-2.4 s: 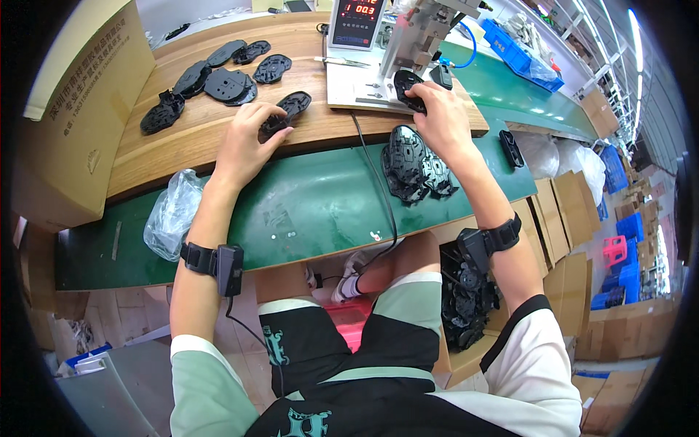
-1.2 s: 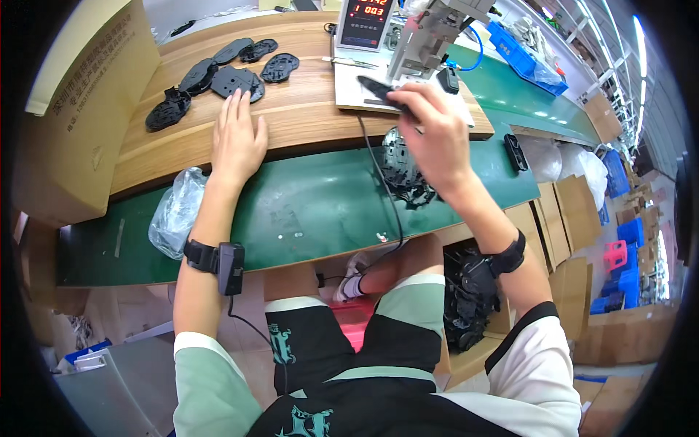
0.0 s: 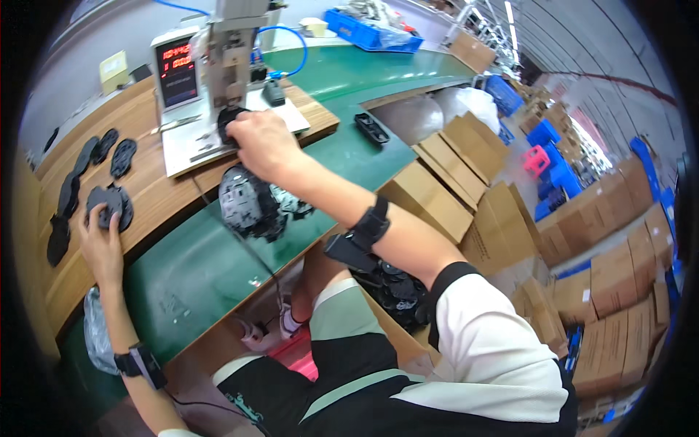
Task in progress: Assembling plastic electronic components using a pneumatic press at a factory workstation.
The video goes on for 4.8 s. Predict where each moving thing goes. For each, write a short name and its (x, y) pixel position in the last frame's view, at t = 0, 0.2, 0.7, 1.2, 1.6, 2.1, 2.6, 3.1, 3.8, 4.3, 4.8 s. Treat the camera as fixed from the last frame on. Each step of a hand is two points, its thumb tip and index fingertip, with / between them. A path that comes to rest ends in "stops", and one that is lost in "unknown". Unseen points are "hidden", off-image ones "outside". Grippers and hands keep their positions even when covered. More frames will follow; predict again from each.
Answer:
black plastic mouse base: (230, 126) (240, 123) (238, 124) (235, 127) (240, 126) (287, 176) (290, 186) stops
black plastic mouse base: (105, 204) (110, 190) (122, 200) (135, 205) (142, 200) (154, 202) (178, 216) (246, 121) stops
black plastic mouse base: (122, 212) (122, 212) (122, 212) (122, 212) (122, 212) (122, 212) (122, 212) (122, 199) (156, 198) (166, 205) (167, 200)
left hand: (111, 212)/(103, 200) (107, 206)/(101, 189) (120, 213)/(112, 191) (136, 218)/(129, 201) (144, 212)/(136, 192) (155, 217)/(154, 187) (181, 224)/(169, 188) (147, 216)/(129, 186) (168, 223)/(155, 207) (158, 222)/(160, 197) (159, 219)/(159, 197)
right hand: (248, 141)/(242, 139) (252, 140)/(246, 139) (249, 142)/(243, 139) (248, 146)/(240, 138) (258, 142)/(246, 132) (307, 181)/(300, 163) (204, 219)/(175, 188) (267, 133)/(250, 119) (265, 135)/(252, 127) stops

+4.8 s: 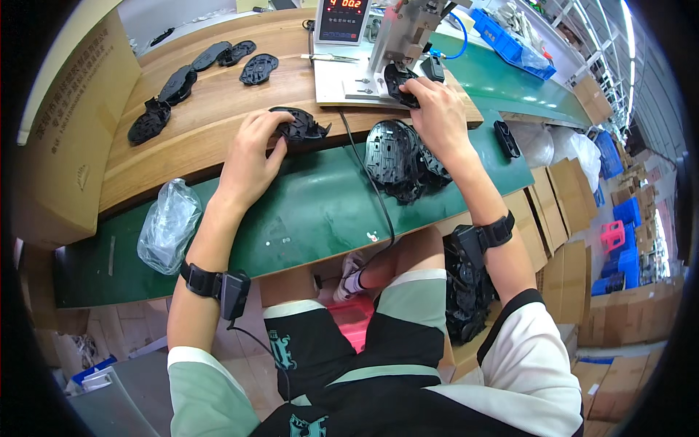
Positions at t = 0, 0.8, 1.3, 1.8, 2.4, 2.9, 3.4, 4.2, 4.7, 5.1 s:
black plastic mouse base: (401, 84) (400, 85) (421, 150) (432, 154) stops
black plastic mouse base: (297, 125) (294, 127) (306, 136) (341, 142) (396, 82) (397, 84) (395, 84) (397, 85) (397, 85) (390, 82)
left hand: (279, 141)/(289, 119) (276, 141)/(289, 127) (288, 146)/(295, 132) (301, 149)/(307, 130) outside unknown
right hand: (414, 105)/(406, 92) (418, 103)/(406, 91) (430, 174)/(426, 147) (352, 156)/(340, 132) (408, 104)/(401, 86) (407, 106)/(402, 92) (404, 106)/(402, 96) (406, 105)/(404, 98) (399, 103)/(399, 96) (401, 102)/(397, 95)

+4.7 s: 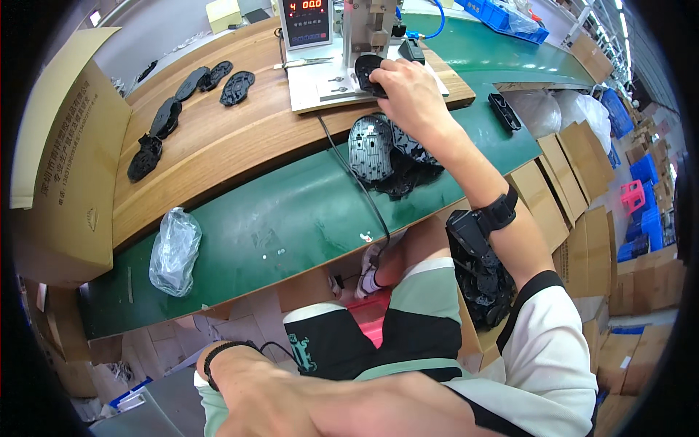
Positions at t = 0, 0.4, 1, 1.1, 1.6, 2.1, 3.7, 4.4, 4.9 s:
black plastic mouse base: (371, 75) (362, 72) (372, 75) (369, 74) (365, 113) (270, 98) (348, 140) stops
black plastic mouse base: (237, 87) (237, 87) (243, 99) (245, 109) (256, 112) (295, 116) (375, 74) stops
black plastic mouse base: (144, 160) (144, 160) (144, 160) (144, 160) (144, 160) (144, 160) (267, 114) (256, 111) (245, 113)
left hand: outside/(497, 418) (246, 112)/(228, 86) (258, 124)/(250, 100) (262, 129)/(262, 109) (271, 126)/(268, 106) (300, 132)/(291, 101) (279, 132)/(277, 112) (274, 118)/(269, 111) (258, 118)/(250, 101)
right hand: (378, 93)/(376, 86) (379, 92)/(374, 86) (387, 96)/(379, 83) (388, 104)/(378, 88) (385, 141)/(380, 131) (318, 123)/(286, 88) (387, 97)/(371, 76) stops

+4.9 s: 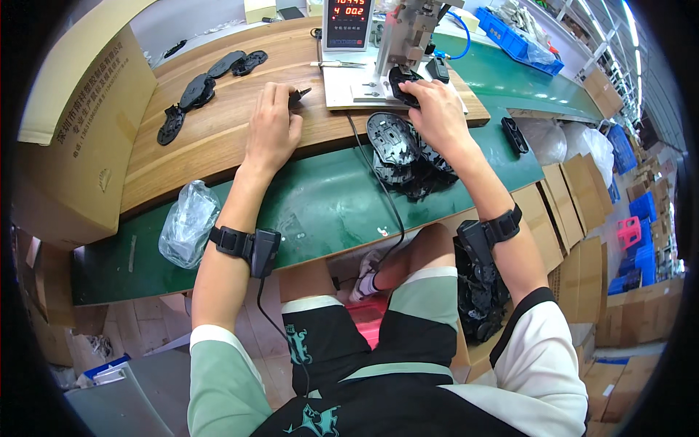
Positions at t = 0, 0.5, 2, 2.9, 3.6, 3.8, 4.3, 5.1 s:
black plastic mouse base: (405, 86) (405, 87) (397, 137) stops
black plastic mouse base: (294, 99) (302, 101) (402, 86) (406, 87) stops
black plastic mouse base: (170, 125) (170, 125) (170, 125) (206, 143) (287, 108) (287, 105) (282, 88) (290, 93)
left hand: (295, 109)/(291, 92) (301, 109)/(303, 88) (217, 105)/(198, 90) (244, 115)/(228, 116) (307, 126)/(296, 112) (302, 121)/(297, 109) (286, 110)/(290, 87) (290, 103)/(288, 84)

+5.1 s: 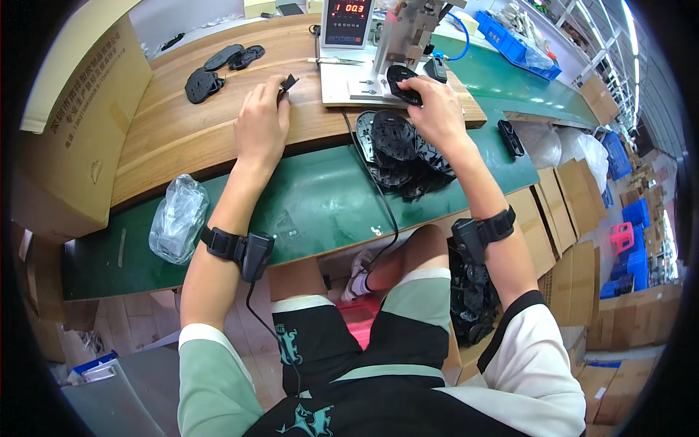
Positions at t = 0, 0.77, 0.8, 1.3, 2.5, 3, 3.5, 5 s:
black plastic mouse base: (404, 84) (379, 136) (379, 136) (379, 136) hidden hidden hidden hidden
black plastic mouse base: (284, 87) (337, 105) (342, 108) (400, 88) (399, 82) (399, 82) (401, 82) (470, 146)
left hand: (284, 99)/(283, 79) (318, 118)/(325, 102) (321, 118)/(328, 103) (299, 103)/(303, 73) (293, 117)/(300, 92) (293, 120)/(300, 93) (280, 123)/(277, 97) (296, 129)/(284, 102)
right hand: (415, 102)/(405, 86) (382, 135)/(378, 95) (370, 132)/(363, 92) (414, 104)/(407, 84) (409, 101)/(400, 92) (409, 101)/(403, 93) (406, 102)/(400, 96) (462, 173)/(466, 149)

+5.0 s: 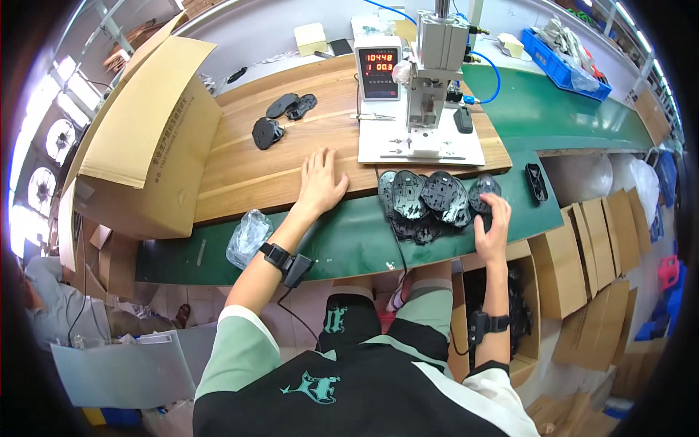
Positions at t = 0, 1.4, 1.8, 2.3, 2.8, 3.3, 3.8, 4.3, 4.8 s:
black plastic mouse base: (266, 133) (275, 158) (280, 160) stops
black plastic mouse base: (282, 105) (314, 132) (312, 131) (312, 133) (327, 149) (334, 147) (334, 143) stops
black plastic mouse base: (303, 106) (303, 106) (349, 160) (376, 176) (430, 144) (430, 140) (427, 138) (428, 144) (427, 144)
left hand: (341, 172)/(331, 149) (319, 142)/(308, 131) (315, 141)/(305, 124) (308, 143)/(309, 133) (315, 155)/(325, 139) (325, 153)/(332, 143) (343, 162)/(334, 142) (328, 149)/(329, 134) (334, 156)/(334, 139)
right hand: (479, 217)/(483, 195) (337, 183)/(331, 151) (327, 195)/(329, 157) (389, 192)/(379, 177) (433, 162)/(427, 147) (430, 160)/(426, 147) (428, 160)/(424, 150) stops

